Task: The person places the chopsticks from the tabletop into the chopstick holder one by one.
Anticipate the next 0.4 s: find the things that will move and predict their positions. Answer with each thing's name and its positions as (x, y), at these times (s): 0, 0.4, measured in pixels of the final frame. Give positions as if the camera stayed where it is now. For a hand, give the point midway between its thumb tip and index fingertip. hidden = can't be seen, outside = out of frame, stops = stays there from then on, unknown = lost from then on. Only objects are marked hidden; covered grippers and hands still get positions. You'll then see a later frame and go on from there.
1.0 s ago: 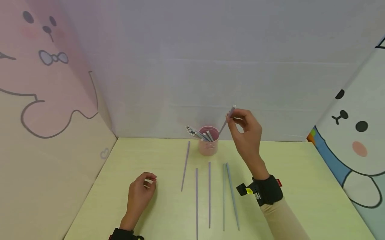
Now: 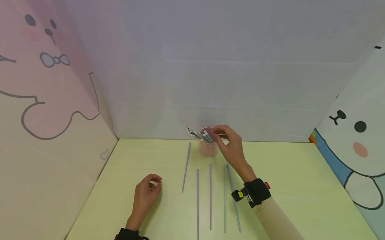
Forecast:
left hand: (160, 182) (176, 179)
right hand: (214, 133) (220, 143)

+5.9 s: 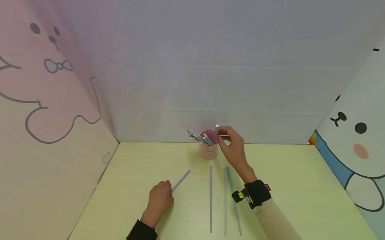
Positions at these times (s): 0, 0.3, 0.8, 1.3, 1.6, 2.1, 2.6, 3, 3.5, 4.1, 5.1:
purple chopstick: (170, 193) (170, 193) (181, 189) (190, 186) (199, 186) (208, 186) (224, 168) (235, 142) (233, 126) (219, 134) (212, 141)
purple chopstick: (211, 199) (211, 199) (211, 199) (211, 199) (211, 199) (211, 199) (211, 199) (211, 197) (205, 195) (192, 190) (196, 188)
left hand: (167, 193) (168, 195) (179, 191) (189, 188) (197, 190) (207, 189) (210, 191) (212, 196) (205, 195) (187, 194) (190, 195)
right hand: (216, 133) (215, 138) (216, 152) (204, 169) (205, 171) (210, 168) (225, 154) (239, 131) (238, 119) (222, 126) (215, 140)

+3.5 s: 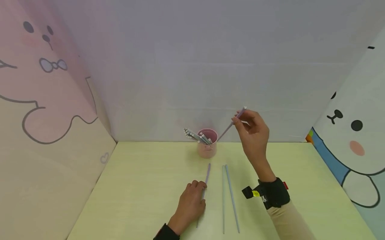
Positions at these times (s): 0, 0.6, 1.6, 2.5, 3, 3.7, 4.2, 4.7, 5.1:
purple chopstick: (231, 125) (217, 133) (210, 141) hidden hidden hidden hidden hidden hidden
purple chopstick: (203, 195) (190, 190) (194, 188) (203, 185) (210, 185) (226, 173) (234, 141) (224, 125) (216, 134)
left hand: (203, 194) (186, 193) (188, 195) (202, 192) (209, 192) (210, 196) (204, 196) (199, 196) (197, 195)
right hand: (235, 118) (220, 124) (213, 139) (212, 166) (212, 168) (227, 158) (236, 133) (228, 120) (219, 127)

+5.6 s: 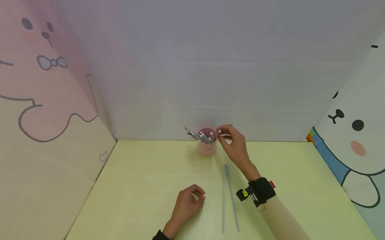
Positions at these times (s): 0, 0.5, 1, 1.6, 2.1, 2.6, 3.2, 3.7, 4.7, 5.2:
pale green chopstick: (223, 199) (223, 199) (217, 196) (211, 192) (213, 182) (220, 176) (227, 160) (234, 129) (216, 136) (214, 141)
left hand: (203, 196) (221, 202) (213, 204) (205, 202) (208, 193) (216, 191) (217, 194) (214, 197) (214, 201) (219, 201)
right hand: (217, 133) (231, 149) (236, 162) (231, 167) (222, 165) (225, 160) (231, 143) (237, 123) (219, 130) (220, 134)

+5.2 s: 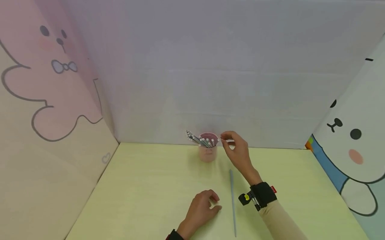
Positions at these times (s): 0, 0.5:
left hand: (219, 205) (232, 209)
right hand: (221, 138) (236, 144)

